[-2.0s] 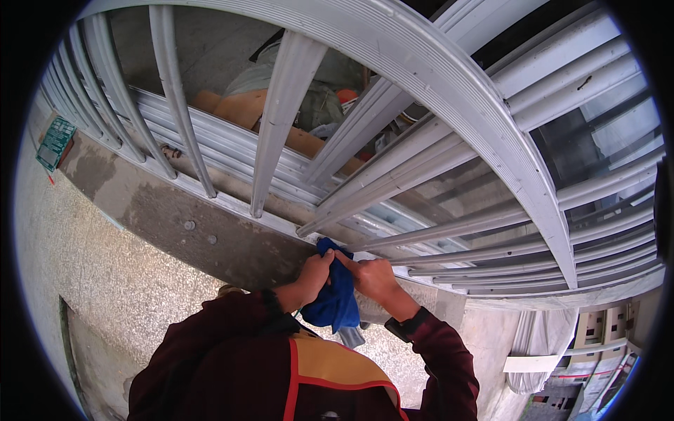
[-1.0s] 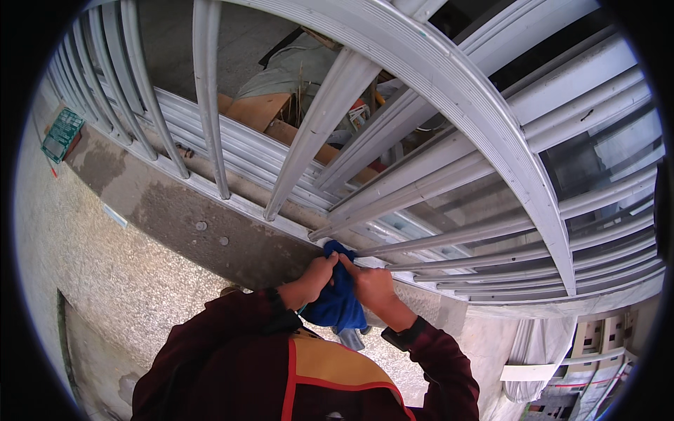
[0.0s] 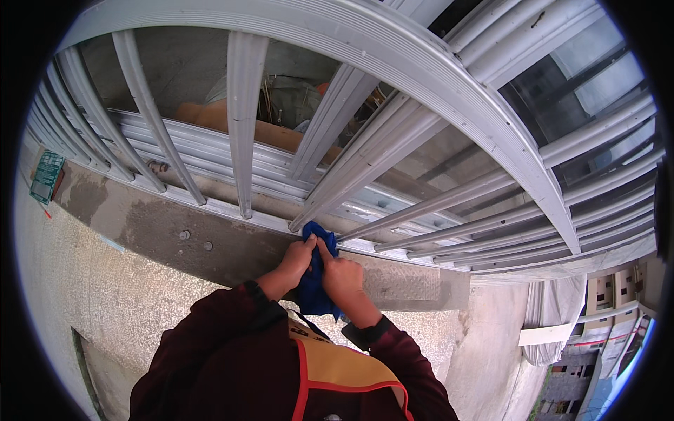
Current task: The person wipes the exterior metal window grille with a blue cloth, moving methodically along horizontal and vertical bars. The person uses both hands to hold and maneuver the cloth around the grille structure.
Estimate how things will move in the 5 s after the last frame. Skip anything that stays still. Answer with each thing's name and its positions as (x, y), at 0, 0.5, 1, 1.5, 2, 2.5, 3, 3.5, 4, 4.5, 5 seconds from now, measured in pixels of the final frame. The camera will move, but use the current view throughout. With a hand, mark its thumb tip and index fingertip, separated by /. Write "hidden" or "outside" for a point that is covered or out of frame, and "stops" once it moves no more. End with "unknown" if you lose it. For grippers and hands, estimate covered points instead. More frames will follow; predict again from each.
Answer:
blue cloth: (315, 274) (324, 279) (319, 277) (309, 274) (333, 285) (326, 281) (314, 278) (308, 275) (313, 279) (281, 272) (284, 263)
left hand: (315, 235)/(319, 256) (328, 245)/(327, 265) (331, 244)/(325, 265) (320, 234)/(316, 253) (341, 264)/(328, 284) (337, 253)/(324, 274) (314, 247)/(309, 270) (303, 241)/(301, 268) (302, 241)/(300, 263) (279, 226)/(276, 241) (283, 234)/(277, 248)
right hand: (328, 266)/(320, 239) (343, 277)/(332, 250) (331, 282)/(337, 253) (324, 269)/(329, 240) (345, 295)/(348, 270) (338, 285)/(341, 258) (330, 276)/(319, 250) (323, 271)/(310, 246) (329, 264)/(311, 244) (293, 261)/(286, 229) (285, 271)/(291, 240)

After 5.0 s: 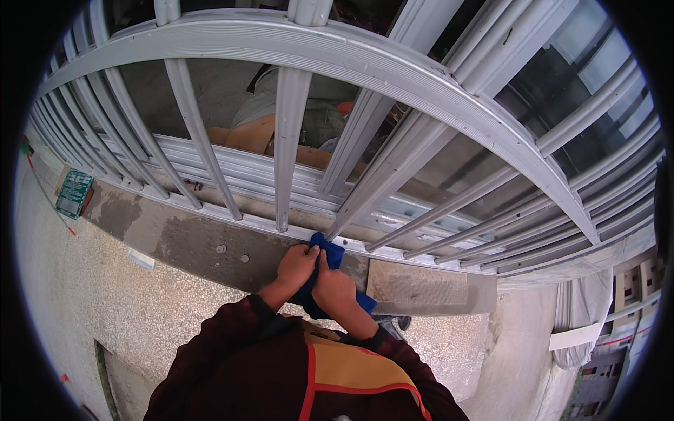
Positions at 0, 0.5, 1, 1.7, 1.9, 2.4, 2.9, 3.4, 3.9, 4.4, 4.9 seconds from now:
blue cloth: (318, 274) (337, 281) (337, 286) (346, 289) (348, 290) (360, 278) (372, 271) (366, 279) (340, 283) (327, 275) (329, 281)
teal-handled cleaning tool: hidden (277, 298) (274, 303) (305, 308) (317, 310) (345, 313) (364, 319) (340, 318) (318, 316) (289, 296) (259, 274)
small thin metal tool: hidden hidden hidden hidden hidden hidden hidden hidden (345, 261) (324, 251) (331, 262)
left hand: (316, 246)/(310, 260) (321, 247)/(322, 259) (316, 246)/(321, 259) (358, 267)/(355, 282) (356, 258)/(353, 274) (361, 245)/(371, 250) (366, 251)/(377, 253) (366, 254)/(376, 252) (344, 266)/(350, 281) (312, 243)/(312, 261) (304, 251)/(299, 247)
right hand: (319, 281)/(324, 252) (307, 271)/(328, 253) (302, 269)/(320, 249) (365, 278)/(359, 257) (368, 268)/(358, 251) (366, 239)/(360, 233) (368, 235)/(369, 233) (365, 252)/(366, 249) (345, 275)/(352, 270) (320, 254)/(317, 254) (319, 253)/(314, 254)

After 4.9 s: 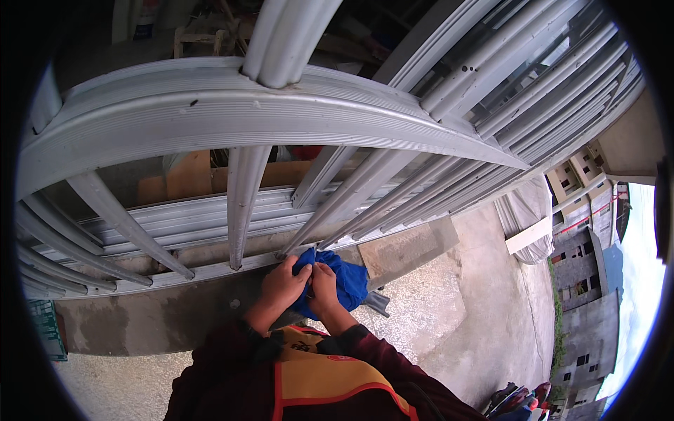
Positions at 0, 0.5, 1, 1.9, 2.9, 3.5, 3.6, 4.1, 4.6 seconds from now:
blue cloth: (337, 280) (319, 282) (326, 280) (313, 286) (320, 283) (295, 291) (301, 286) (300, 288) (293, 288)
teal-handled cleaning tool: (276, 306) (240, 299) hidden hidden (275, 312) (290, 326) (285, 313) (229, 296) hidden
small thin metal tool: (329, 264) (339, 270) (363, 272) (374, 252) (356, 254) (342, 271) (338, 274) (335, 275) (346, 261)
left hand: (309, 266)/(297, 265) (302, 276)/(288, 271) (306, 258)/(305, 256) (298, 254)/(291, 248) (305, 262)/(299, 254) (265, 283)/(268, 272) (273, 269)/(276, 261) (269, 254)/(266, 250) (256, 255)/(255, 248)
right hand: (313, 261)/(309, 264) (340, 282)/(338, 281) (361, 274)/(358, 273) (374, 266)/(370, 265) (364, 266)/(361, 266) (348, 284)/(345, 283) (346, 288)/(343, 287) (343, 291)/(339, 290) (350, 276)/(347, 274)

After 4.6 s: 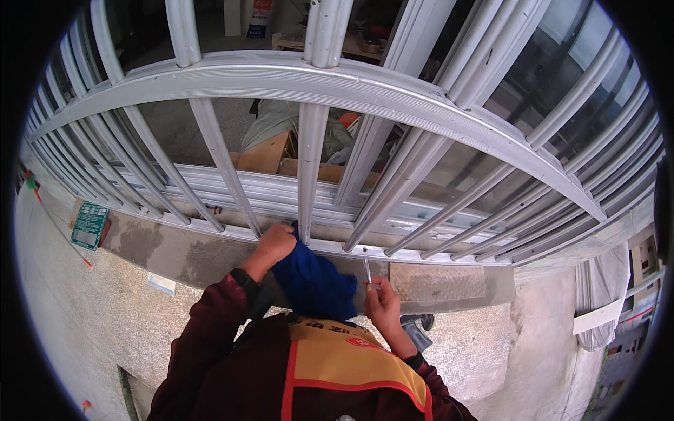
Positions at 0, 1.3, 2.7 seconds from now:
blue cloth: (314, 282) (337, 294) (325, 341)
teal-handled cleaning tool: hidden (319, 332) (232, 307)
small thin metal tool: (368, 272) (411, 279) hidden
left hand: (290, 238)/(294, 233) (301, 291)/(307, 268) (270, 266)/(276, 277)
right hand: (366, 289)/(365, 285) (368, 295)/(369, 273) (405, 375)/(399, 368)

